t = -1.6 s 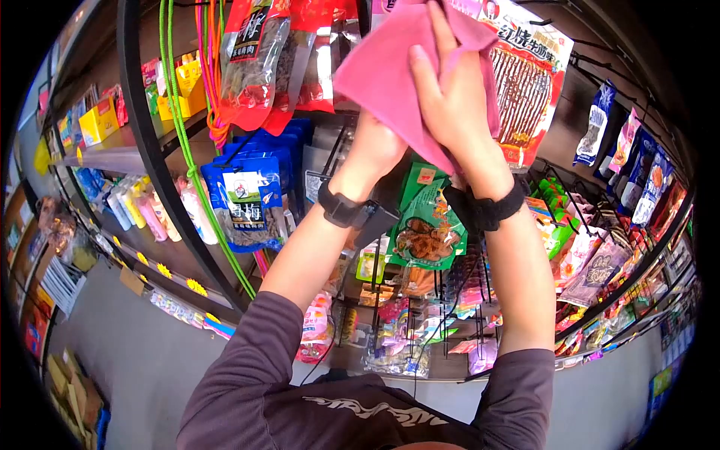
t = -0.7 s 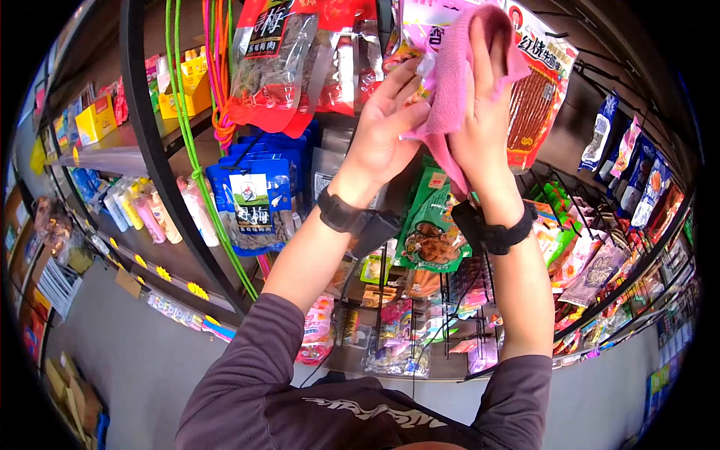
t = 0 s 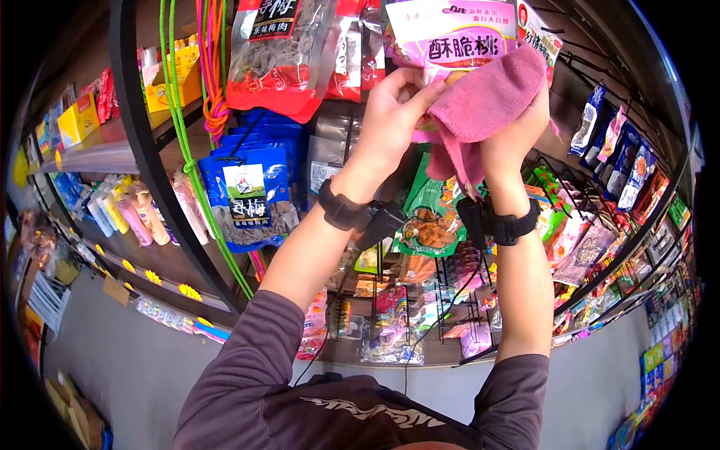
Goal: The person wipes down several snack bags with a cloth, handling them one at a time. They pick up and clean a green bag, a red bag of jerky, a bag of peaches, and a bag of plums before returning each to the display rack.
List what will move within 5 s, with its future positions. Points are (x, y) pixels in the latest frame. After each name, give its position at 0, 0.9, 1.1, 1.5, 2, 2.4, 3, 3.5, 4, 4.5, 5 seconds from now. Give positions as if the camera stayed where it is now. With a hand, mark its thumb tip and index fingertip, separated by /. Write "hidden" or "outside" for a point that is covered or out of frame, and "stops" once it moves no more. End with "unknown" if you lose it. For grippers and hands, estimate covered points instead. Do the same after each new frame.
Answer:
pink cleaning cloth: (481, 103) (475, 113) (467, 121) (460, 99) (449, 82) (447, 84) (453, 94) (460, 104) (512, 116) (483, 85) (442, 96)
pink bag of peaches: (450, 56) (470, 34) (477, 37) (482, 2) outside outside (447, 16) (450, 28) (453, 33) (432, 22) (427, 21)
left hand: (439, 85)/(437, 80) (463, 66)/(462, 44) (459, 59)/(466, 42) (459, 32)/(469, 17) (442, 12)/outside (426, 8)/outside (432, 43)/(431, 41) (449, 65)/(427, 35) (425, 37)/(434, 31) (404, 30)/(435, 24) (397, 30)/(429, 22)
right hand: (484, 72)/(510, 55) (473, 103)/(477, 65) (472, 110)/(471, 74) (469, 63)/(481, 30) (458, 37)/(467, 9) (456, 43)/(465, 14) (452, 55)/(475, 23) (472, 72)/(480, 44) (513, 78)/(532, 62) (480, 51)/(486, 23) (437, 62)/(455, 26)

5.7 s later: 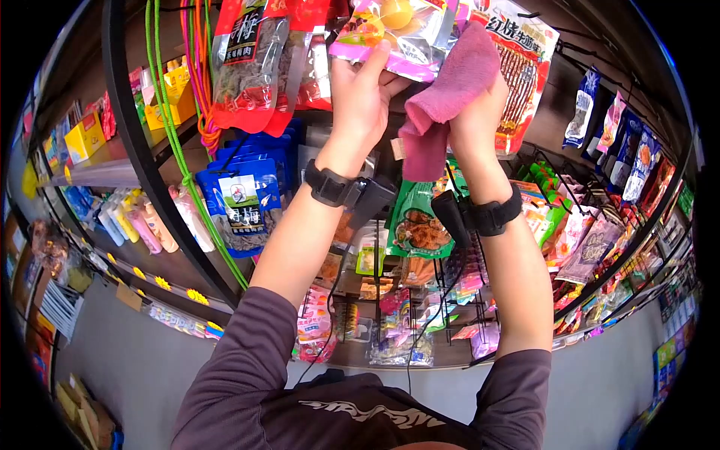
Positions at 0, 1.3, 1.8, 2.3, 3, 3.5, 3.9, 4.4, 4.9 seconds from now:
pink cleaning cloth: (450, 96) (445, 111) (428, 111) (428, 126) (429, 119) (441, 99) (437, 47) (432, 57) (426, 60)
pink bag of peaches: (396, 25) (397, 26) (395, 25) (410, 32) (394, 31) (401, 34) (389, 18) (404, 12) (395, 10)
left hand: (385, 40)/(379, 27) (380, 45)/(386, 27) (380, 42)/(384, 24) (398, 52)/(400, 32) (381, 49)/(386, 32) (387, 55)/(384, 35) (403, 62)/(377, 36) (387, 33)/(396, 28) (379, 37)/(391, 34)
right hand: (453, 57)/(459, 45) (431, 52)/(448, 23) (442, 39)/(449, 17) (421, 63)/(437, 39) (438, 57)/(436, 44) (460, 52)/(471, 36) (428, 44)/(430, 10) (429, 33)/(437, 5) (416, 27)/outside

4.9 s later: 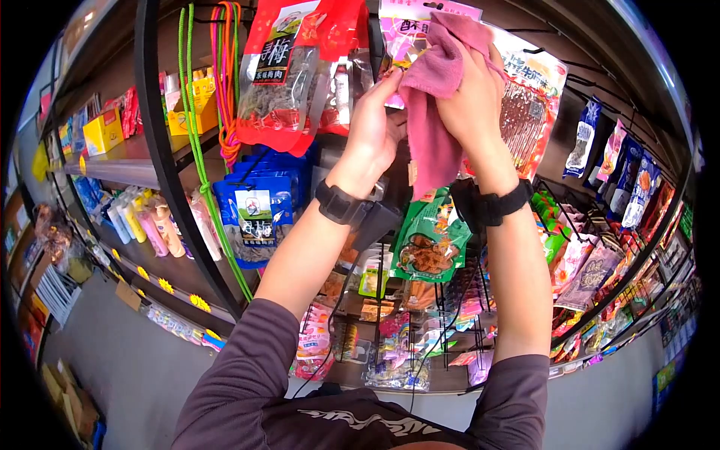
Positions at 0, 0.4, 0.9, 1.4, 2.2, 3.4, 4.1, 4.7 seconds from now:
pink cleaning cloth: (436, 96) (436, 87) (446, 95) (454, 117) (283, 123) (255, 86) (254, 139) (296, 164)
pink bag of peaches: (412, 47) (411, 50) (417, 62) (426, 59) stops
red bag of dried plums: (283, 72) (283, 72) (283, 72) (283, 72) (250, 81) (259, 84) (256, 76) (265, 79)
left hand: (396, 72)/(407, 68) (397, 77)/(383, 68) (390, 82)/(399, 81) (340, 125)/(360, 117) (223, 118)/(237, 104) (280, 136)/(288, 114) (244, 125)/(266, 96) (240, 128)/(253, 108)
right hand: (430, 64)/(440, 32) (441, 57)/(435, 39) (450, 73)/(448, 48) (464, 93)/(469, 68) (285, 82)/(281, 49) (253, 78)/(269, 26) (248, 121)/(261, 62) (301, 118)/(331, 82)

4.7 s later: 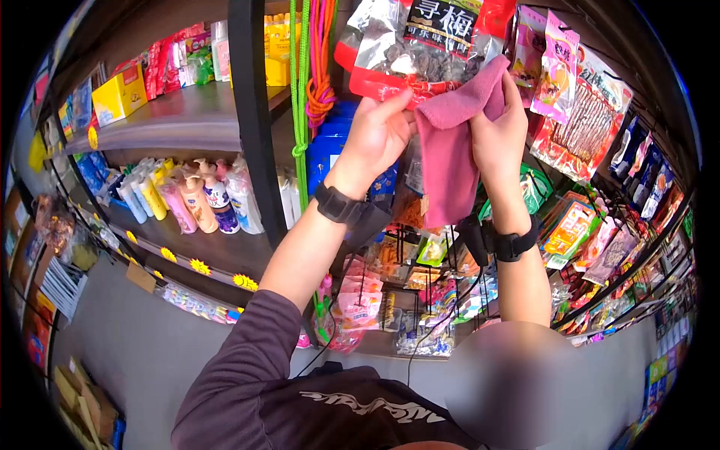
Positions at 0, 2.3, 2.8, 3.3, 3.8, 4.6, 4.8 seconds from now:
pink cleaning cloth: (452, 135) (462, 169) (516, 129) (524, 124) (532, 117) (503, 96) (484, 84)
red bag of dried plums: (428, 39) (535, 57) (508, 77) (512, 67) (520, 58) (488, 38) (477, 25)
red bag of dried plums: hidden hidden (416, 32) (428, 34) (421, 21) (374, 34) (377, 38)
left hand: (399, 85)/(408, 66) (494, 142)/(475, 54) (413, 77)/(360, 36) (413, 68)/(408, 56) (384, 42)/(382, 30) (327, 58)/(325, 49) (327, 66)/(325, 55)
right hand: (470, 92)/(498, 66) (475, 109)/(496, 51) (543, 88)/(542, 77) (553, 85)/(551, 81) (561, 83)/(559, 76) (535, 54)/(538, 50) (510, 39)/(510, 31)

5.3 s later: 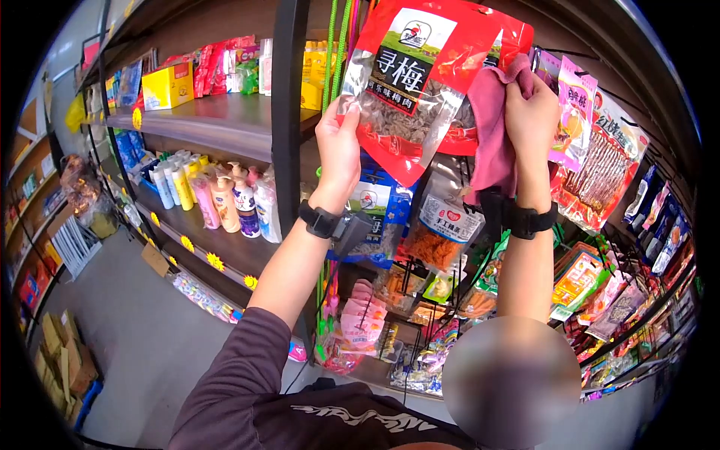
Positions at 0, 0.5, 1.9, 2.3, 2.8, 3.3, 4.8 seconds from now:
pink cleaning cloth: (493, 124) (502, 119) (452, 149) (457, 173) (483, 177) (425, 185) (456, 158)
red bag of dried plums: (495, 62) (476, 80) hidden hidden hidden hidden hidden
red bag of dried plums: (407, 84) (394, 72) (478, 72) (442, 101) (459, 107) (392, 128) (461, 62)
left hand: (355, 102)/(358, 95) (350, 97)/(352, 86) (406, 123)/(427, 102) (392, 123)/(399, 98) (443, 148)/(435, 104) (386, 166)/(395, 135) (407, 94)/(395, 68)
right hand: (517, 78)/(519, 79) (523, 74)/(526, 74) (431, 138)/(435, 104) (477, 128)/(500, 100) (525, 131)/(524, 115) (414, 165)/(418, 122) (499, 90)/(493, 89)

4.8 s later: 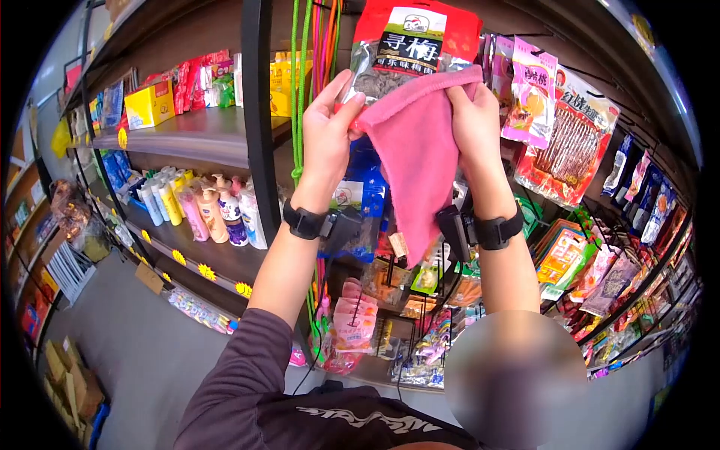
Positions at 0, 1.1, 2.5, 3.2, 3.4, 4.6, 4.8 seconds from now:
pink cleaning cloth: (416, 146) (429, 153) (456, 156) (435, 155) (430, 154) (435, 154) (440, 151)
red bag of dried plums: hidden hidden (482, 82) (482, 82) (482, 82) (408, 91) (408, 84)
red bag of dried plums: (411, 56) (416, 62) (417, 83) (412, 86) (414, 83) (376, 79) (376, 75)
left hand: (362, 92)/(351, 70) (370, 93)/(361, 73) (419, 148)/(424, 77) (383, 120)/(405, 76) (389, 120)/(404, 76) (376, 112)/(351, 86) (376, 109)/(368, 95)
right hand: (450, 77)/(446, 78) (460, 81)/(451, 75) (479, 112)/(465, 100) (449, 105)/(461, 88) (444, 104)/(468, 84) (458, 108)/(473, 80) (464, 109)/(476, 78)

